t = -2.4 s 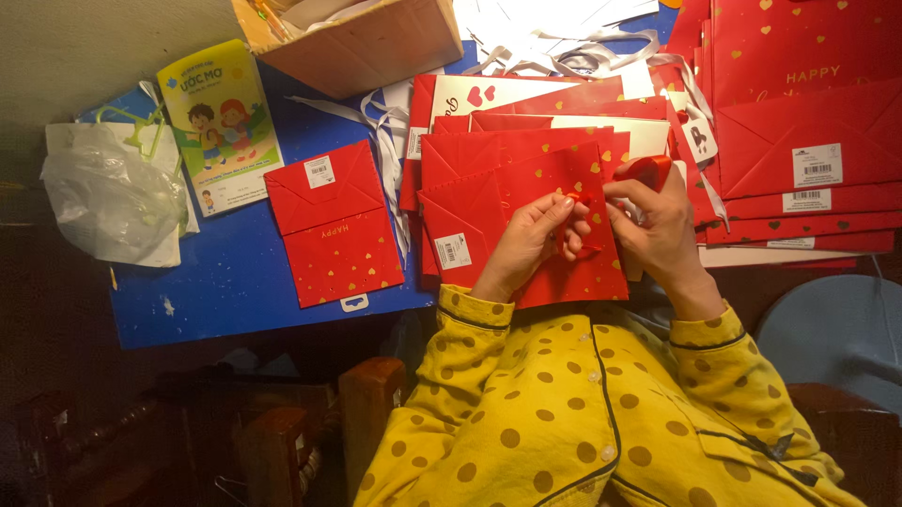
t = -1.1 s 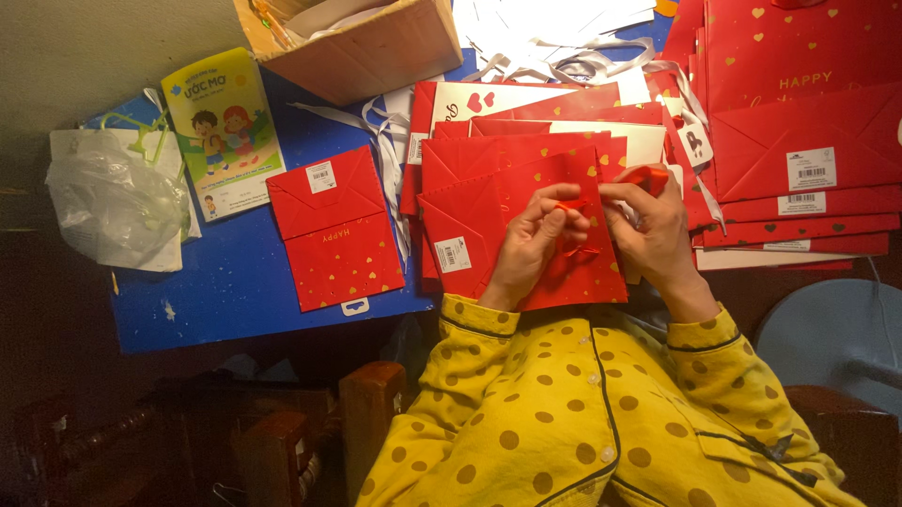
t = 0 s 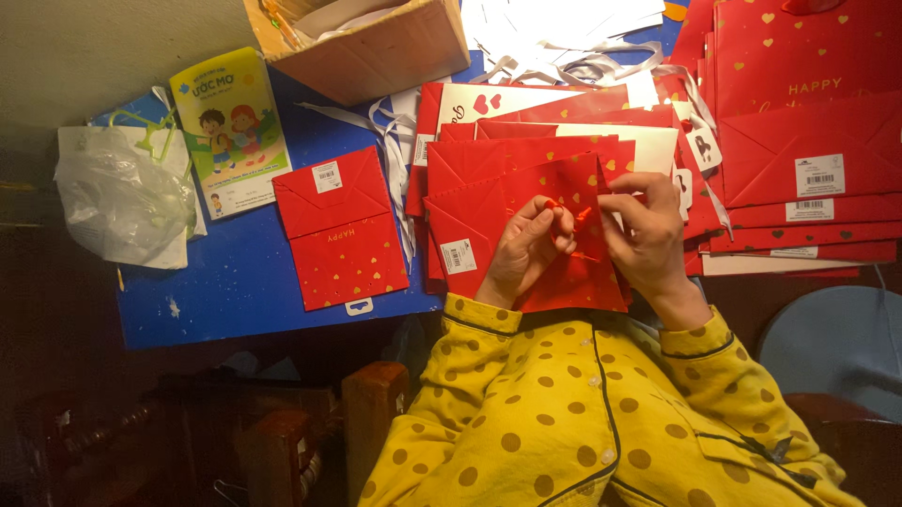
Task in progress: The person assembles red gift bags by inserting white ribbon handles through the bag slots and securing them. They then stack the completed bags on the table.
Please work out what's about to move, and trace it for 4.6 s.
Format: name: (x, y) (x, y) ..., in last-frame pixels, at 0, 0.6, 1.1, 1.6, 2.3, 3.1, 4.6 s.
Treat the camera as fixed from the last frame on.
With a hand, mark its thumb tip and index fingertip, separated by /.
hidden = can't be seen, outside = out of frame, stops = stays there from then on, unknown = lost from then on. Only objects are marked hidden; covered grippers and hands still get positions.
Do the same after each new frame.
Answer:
red gift bag with gold hearts: (527, 232) (529, 231) (524, 224) (508, 220) stops
red ribbon handle: (567, 215) (566, 211) (581, 196) (567, 186) (558, 190) (523, 191) (538, 187)
left hand: (546, 213)/(554, 214) (551, 214)/(557, 206) (590, 223)/(586, 196) (568, 197)/(568, 184) (565, 196)/(555, 188) (517, 191)/(524, 186) (572, 206)/(559, 175)
right hand: (603, 211)/(600, 202) (604, 212)/(602, 197) (621, 189)/(627, 188) (605, 205)/(609, 195) (601, 200)/(602, 179) (575, 208)/(577, 195) (582, 203)/(586, 199)

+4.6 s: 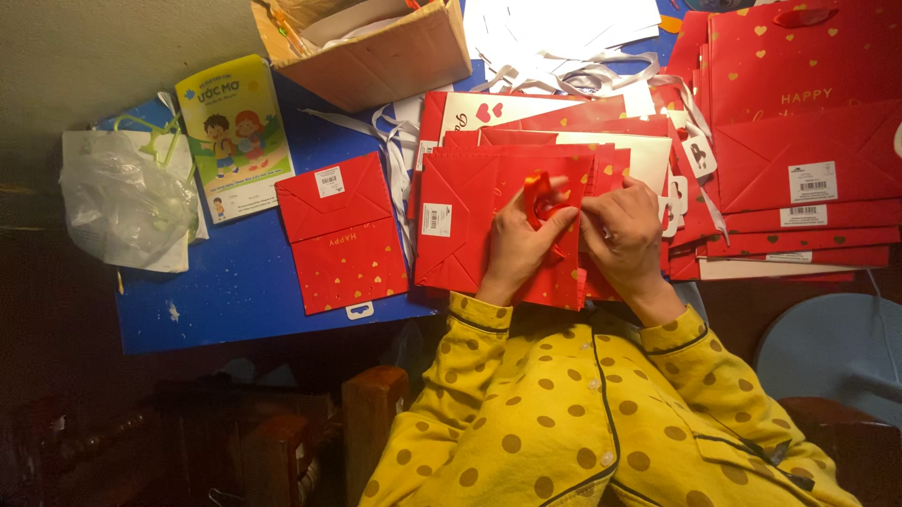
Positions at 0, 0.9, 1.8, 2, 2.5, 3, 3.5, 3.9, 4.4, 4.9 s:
red ribbon handle: (537, 194) (538, 201) (531, 208) (530, 207) (533, 208) (541, 210) (543, 210) (545, 210) (545, 213) (551, 217)
left hand: (571, 213)/(557, 182) (563, 208)/(560, 196) (562, 205)/(560, 199) (562, 209)/(560, 202) (561, 206)/(559, 198) (562, 209)/(562, 198) (563, 212)/(564, 199) (560, 207)/(554, 183) (559, 215)/(548, 188) (557, 209)/(557, 194)
right hand: (580, 211)/(584, 206) (597, 202)/(591, 192) (582, 215)/(584, 199) (592, 205)/(595, 197) (577, 215)/(581, 194) (592, 207)/(593, 188) (582, 214)/(585, 201) (585, 210)/(590, 190) (594, 202)/(598, 196) (590, 205)/(595, 187)

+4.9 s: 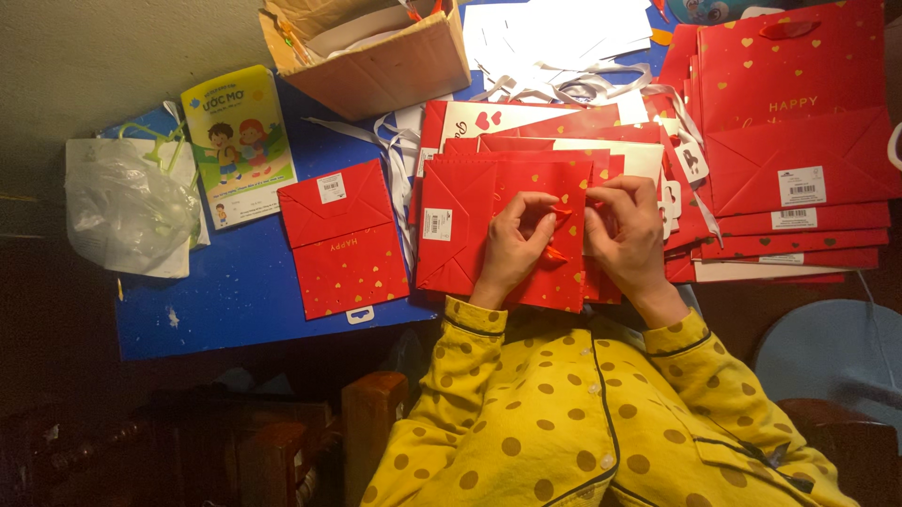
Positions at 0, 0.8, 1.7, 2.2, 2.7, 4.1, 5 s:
red gift bag with gold hearts: (503, 230) (504, 230) (500, 228) (498, 220) (540, 217) (469, 287) (469, 287)
red gift bag with gold hearts: (342, 239) (342, 239) (342, 239) (342, 239) (342, 239) (364, 226) (334, 201)
red ribbon handle: (548, 223) (552, 225) (559, 223) (544, 225) (589, 208) (595, 237) (595, 237)
left hand: (554, 215)/(555, 201) (551, 229)/(560, 209) (572, 225)/(560, 193) (559, 223)/(550, 191) (612, 225)/(594, 177) (448, 258)/(385, 245) (338, 276)/(327, 265)
right hand: (587, 211)/(592, 193) (589, 206)/(593, 204) (606, 205)/(606, 200) (580, 235)/(549, 224) (622, 220)/(620, 217) (460, 306)/(435, 280) (456, 301)/(438, 239)

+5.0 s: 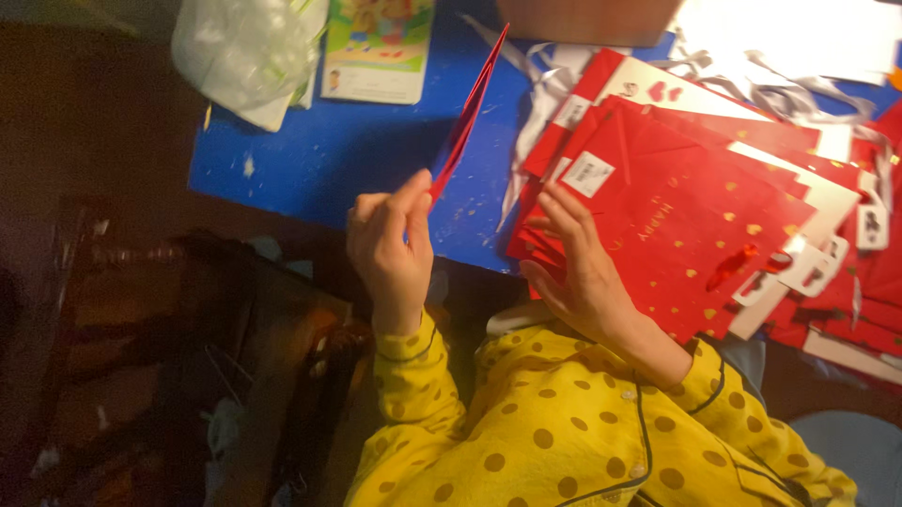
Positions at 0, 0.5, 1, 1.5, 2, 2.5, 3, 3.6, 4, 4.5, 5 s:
red gift bag with gold hearts: (469, 115) (588, 178) (738, 141) (720, 189) (706, 194) (705, 191) (689, 196) (679, 196) (668, 200) (676, 214) (662, 217)
white ribbon handle: (835, 295) (835, 295) (835, 295) (835, 295) (846, 290) outside outside (821, 341) (752, 296) (760, 289) (716, 277)
left hand: (427, 192)/(423, 178) (594, 251)/(612, 241) (662, 241)/(690, 204) (679, 300)/(692, 240) (667, 300)/(688, 239) (678, 306)/(691, 237) (665, 305)/(673, 239) (727, 282)/(706, 220) (681, 254)/(674, 229) (678, 272)/(665, 251) (659, 255)/(653, 250)
right hand: (524, 266)/(538, 199) (570, 248)/(569, 225) (654, 270)/(626, 261) (705, 320)/(683, 307) (843, 317)/(849, 329) outside outside (803, 317)/(804, 285) (722, 270)/(725, 255) (720, 261)/(732, 261) (688, 267)/(698, 258)

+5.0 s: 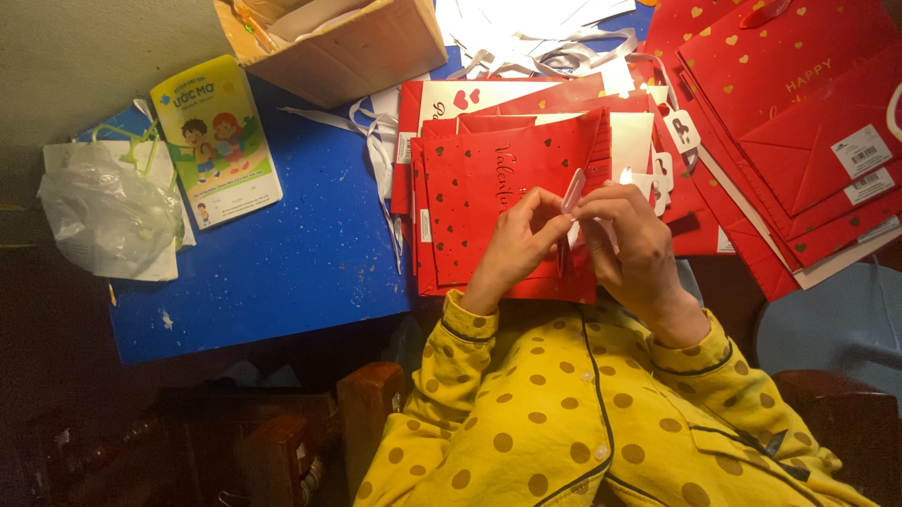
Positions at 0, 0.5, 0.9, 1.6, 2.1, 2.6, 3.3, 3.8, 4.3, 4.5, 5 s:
white ribbon handle: (575, 232) (571, 249) (571, 253) (573, 257) (577, 257) (578, 246) (582, 234) (588, 234) (559, 215) (563, 218) (543, 210)
left hand: (568, 217)/(564, 214) (561, 233)/(563, 225) (560, 234)/(562, 221) (566, 239)/(564, 245) (576, 245)/(564, 236) (565, 233)/(569, 227) (565, 238)/(565, 221) (573, 237)/(572, 231) (553, 220)/(559, 212) (582, 236)/(584, 223) (550, 212)/(560, 206)
right hand: (585, 219)/(584, 210) (577, 221)/(578, 212) (577, 230)/(578, 223) (577, 238)/(584, 232) (582, 236)/(586, 230) (583, 232)/(587, 224) (592, 233)/(590, 226) (580, 244)/(598, 226) (598, 232)/(592, 215) (600, 232)/(595, 221) (603, 235)/(597, 222)

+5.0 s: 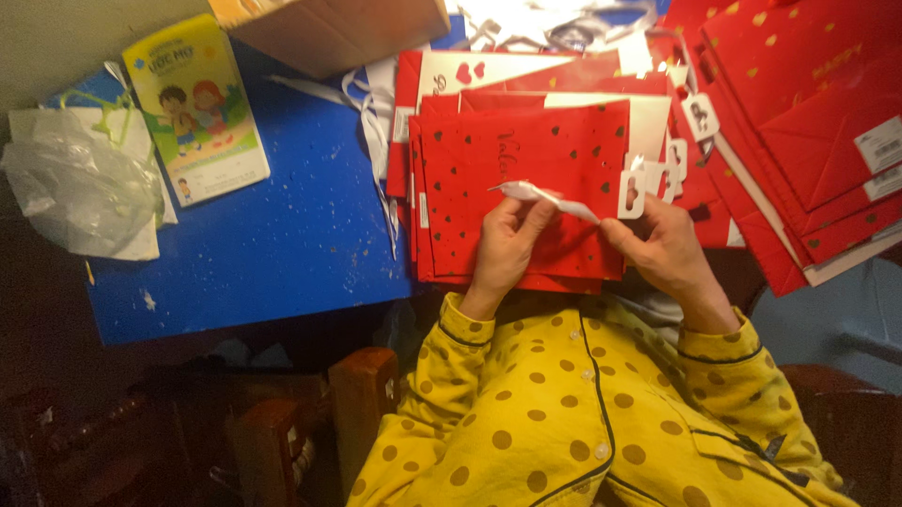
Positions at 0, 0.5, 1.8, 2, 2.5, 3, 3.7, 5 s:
white ribbon handle: (544, 197) (538, 198) (521, 194) (521, 189) (533, 232) (509, 215) (537, 203) (538, 252)
left hand: (552, 199)/(561, 193) (563, 204)/(567, 204) (580, 241)/(574, 226) (582, 233)/(577, 226) (583, 229)/(576, 224) (530, 199)/(558, 201) (528, 199)/(568, 206) (589, 203)/(581, 199)
right hand: (604, 224)/(599, 211) (607, 235)/(608, 222) (624, 247)/(600, 220) (606, 231)/(592, 218) (632, 159)/(628, 144) (609, 190)/(603, 180) (617, 184)/(615, 177) (615, 198)/(612, 190)

